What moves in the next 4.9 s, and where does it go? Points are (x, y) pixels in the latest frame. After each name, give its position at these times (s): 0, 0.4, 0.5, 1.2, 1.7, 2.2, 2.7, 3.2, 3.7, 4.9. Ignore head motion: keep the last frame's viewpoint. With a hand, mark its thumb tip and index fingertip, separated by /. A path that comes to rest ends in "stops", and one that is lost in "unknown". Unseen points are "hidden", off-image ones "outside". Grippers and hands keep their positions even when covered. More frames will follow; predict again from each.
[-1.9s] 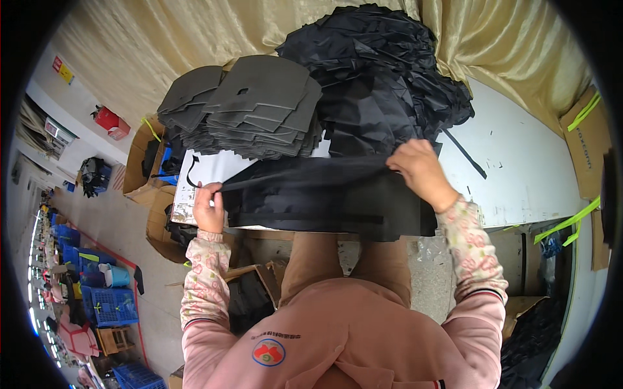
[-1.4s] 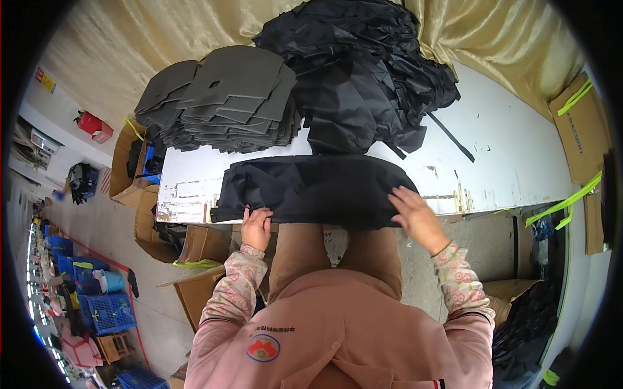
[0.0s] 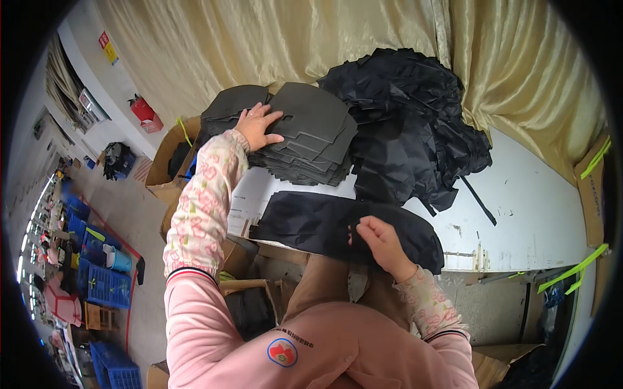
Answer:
black fabric panel with strap: (341, 228) (351, 226) (353, 226) (358, 232) (347, 250) (341, 225) (334, 226) stops
gray foam pad with slot: (308, 111) (308, 115) (309, 117) (377, 189) (381, 193) (391, 239) (393, 240) (392, 238) stops
left hand: (280, 139)/(281, 117) (287, 152)/(286, 127) (288, 157)/(286, 129) (343, 221)/(351, 195) (320, 221)/(351, 197) (235, 206)/(233, 201) (338, 265)/(350, 273) (384, 256)/(390, 252) (381, 263)/(389, 261) (377, 284)/(393, 256)
right hand: (361, 228)/(357, 233) (355, 239)/(352, 238) (353, 241)/(350, 239) (355, 214)/(358, 210) (408, 232)/(398, 209) (415, 253)/(418, 247) (425, 252)/(425, 247) (423, 253)/(426, 247) (422, 253)/(427, 244) (399, 197)/(408, 199)

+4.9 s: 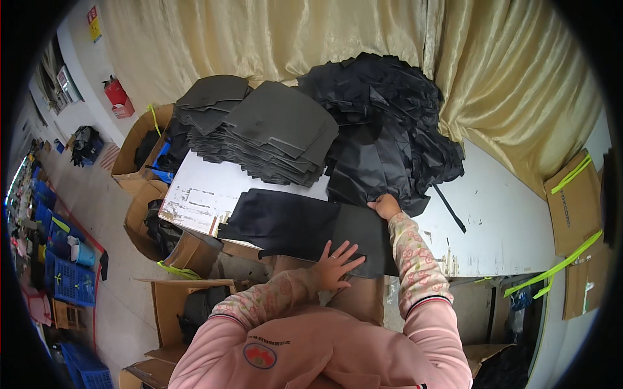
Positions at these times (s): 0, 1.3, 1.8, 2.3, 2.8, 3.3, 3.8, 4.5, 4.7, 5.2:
gray foam pad with slot: (363, 239) hidden (393, 257) (393, 257) (393, 257) (393, 257) hidden hidden hidden hidden
black fabric panel with strap: (368, 173) (377, 240) (372, 224) (378, 212) (395, 182) (345, 199) (323, 233) (315, 222) (319, 221) (320, 227)
left hand: (347, 287)/(363, 259) (366, 230)/(382, 207) (307, 239)/(322, 232) (318, 220)/(335, 197) (368, 266)/(370, 214) (241, 195)/(242, 187) (248, 236)/(254, 225) (308, 256)/(320, 236) (307, 253)/(312, 246) (243, 154)/(251, 131)
right hand: (369, 201)/(378, 203) (406, 233)/(400, 215) (442, 200)/(447, 188) (459, 133)/(454, 127) (460, 94)/(455, 80) (446, 200)/(445, 198) (390, 274)/(389, 260) (336, 236)/(331, 222) (327, 228)/(322, 228) (329, 237)/(325, 239)

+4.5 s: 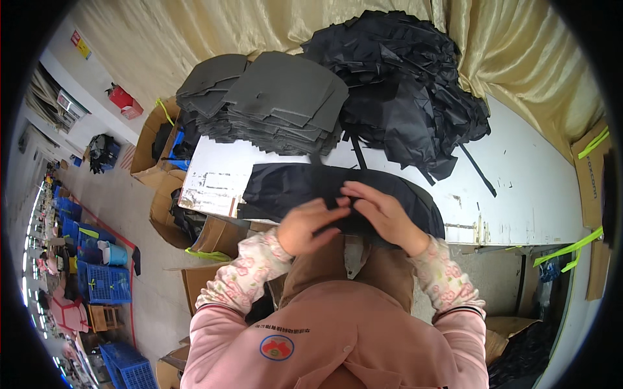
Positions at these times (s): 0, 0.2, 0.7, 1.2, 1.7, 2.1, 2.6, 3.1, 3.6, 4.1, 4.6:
black fabric panel with strap: (336, 193) (339, 191) (341, 197) (341, 200) (344, 203) (339, 218) (293, 181) (329, 198) stops
gray foam pad with slot: (280, 86) (280, 86) (288, 83) (273, 55) (357, 144) (390, 180) (366, 176) (392, 206) (394, 207) stops
left hand: (331, 229)/(342, 208) (329, 227)/(334, 219) (254, 129)/(259, 103) (252, 119)/(253, 96) (319, 188)/(326, 164) (332, 202)/(354, 182) (311, 211)/(309, 169) (223, 189)/(221, 185) (369, 243)/(381, 251) (389, 230)/(394, 229) (394, 273)/(398, 267)
right hand: (359, 206)/(353, 192) (349, 198)/(344, 199) (352, 208)/(347, 210) (351, 193)/(354, 194) (345, 198)/(352, 203) (351, 208)/(348, 186) (405, 199)/(402, 188) (418, 219)/(424, 212) (426, 219)/(425, 213) (426, 223)/(430, 213) (428, 223)/(432, 215)

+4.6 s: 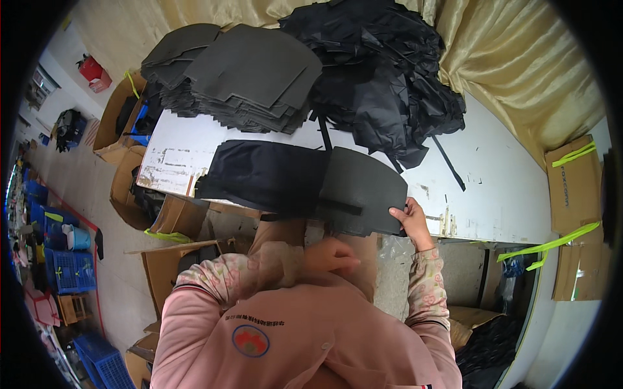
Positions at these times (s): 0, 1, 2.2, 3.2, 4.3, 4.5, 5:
gray foam pad with slot: (362, 191) (380, 225) stops
black fabric panel with strap: hidden (368, 94) (363, 126) (401, 183) (378, 150) (337, 155) (314, 181)
left hand: (356, 261)/(360, 255) (353, 176)/(357, 139) (353, 112)/(355, 104) (300, 196)/(320, 180) (305, 203)/(313, 182) (219, 151)/(217, 145) (219, 189)/(223, 179)
right hand: (392, 210)/(397, 203) (409, 114)/(409, 113) (368, 190)/(383, 119) (490, 116)/(499, 113) (511, 62)/(512, 58) (468, 131)/(471, 127) (416, 218)/(411, 214)

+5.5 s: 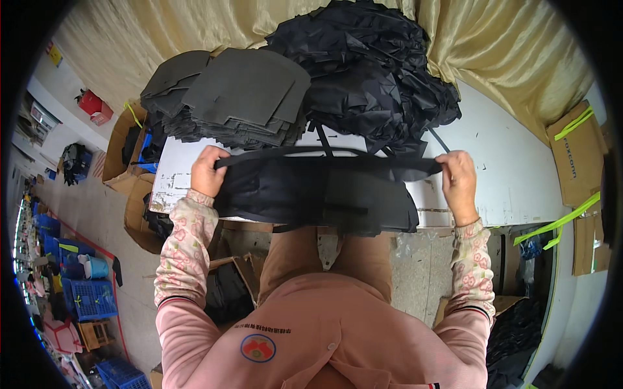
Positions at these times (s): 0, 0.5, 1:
black fabric panel with strap: (329, 163) (319, 186) (320, 191)
left hand: (224, 168)/(226, 159) (236, 205)/(241, 197) (234, 202)/(234, 197)
right hand: (447, 168)/(443, 164) (419, 223)/(412, 218) (363, 247)/(358, 214)

